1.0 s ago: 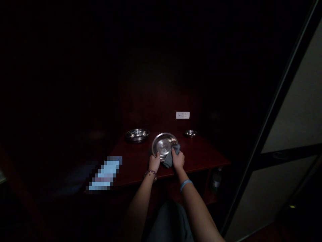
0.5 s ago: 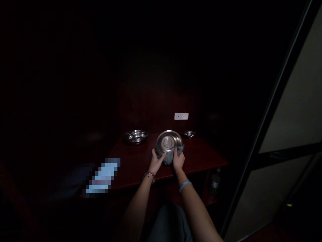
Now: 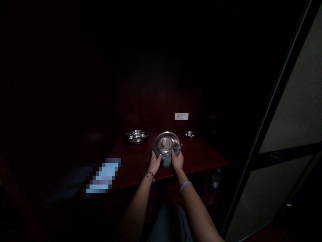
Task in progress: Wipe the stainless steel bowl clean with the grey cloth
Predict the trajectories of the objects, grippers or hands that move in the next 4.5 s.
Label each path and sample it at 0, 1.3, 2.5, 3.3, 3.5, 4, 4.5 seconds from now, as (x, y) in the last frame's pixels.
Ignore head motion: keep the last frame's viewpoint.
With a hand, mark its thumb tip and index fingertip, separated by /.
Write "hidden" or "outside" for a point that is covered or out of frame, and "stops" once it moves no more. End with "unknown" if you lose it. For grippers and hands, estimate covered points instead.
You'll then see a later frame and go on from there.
left hand: (162, 154)/(157, 147) (153, 148)/(154, 146) (156, 150)/(152, 147) (163, 154)/(160, 150) (159, 151)/(158, 149) (162, 152)/(160, 148) (156, 150)/(148, 147)

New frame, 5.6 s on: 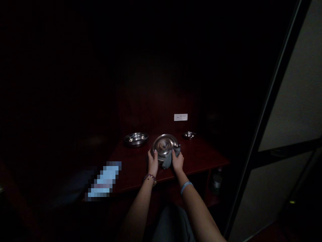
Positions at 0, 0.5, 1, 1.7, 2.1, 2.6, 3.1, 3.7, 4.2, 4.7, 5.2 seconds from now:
left hand: (156, 150)/(154, 148) (165, 155)/(162, 150) (159, 152)/(157, 148) (156, 151)/(158, 150) (162, 153)/(155, 147) (163, 155)/(157, 148) (156, 151)/(157, 148) (156, 151)/(156, 148) (159, 154)/(156, 150) unknown
right hand: (173, 151)/(173, 151) (176, 150)/(175, 151) (168, 153)/(169, 155) (173, 151)/(173, 151) (174, 151)/(175, 151) (175, 151)/(175, 151) (174, 150)/(175, 150) (173, 150)/(174, 150) (176, 149)/(175, 149) (182, 148)/(181, 149) (180, 149)/(184, 149)

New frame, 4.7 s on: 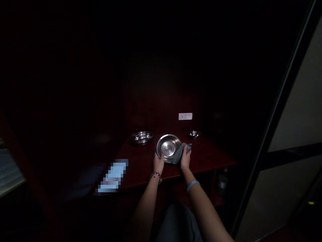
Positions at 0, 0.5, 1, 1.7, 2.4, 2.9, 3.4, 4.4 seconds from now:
stainless steel bowl: (169, 148) (169, 148) (167, 147) (166, 147) (162, 146) (162, 145) (166, 146) (170, 145)
grey cloth: (180, 153) (180, 154) (178, 152) (175, 151) (175, 150) (172, 149) (173, 151) (174, 154)

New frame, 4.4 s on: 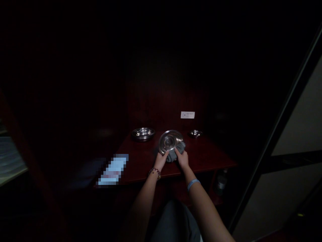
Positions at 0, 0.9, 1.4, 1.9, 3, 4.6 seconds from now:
left hand: (169, 150)/(167, 146) (162, 147)/(163, 147) (171, 151)/(170, 147) (168, 150)/(169, 147) (167, 150)/(165, 145) (163, 149)/(163, 146)

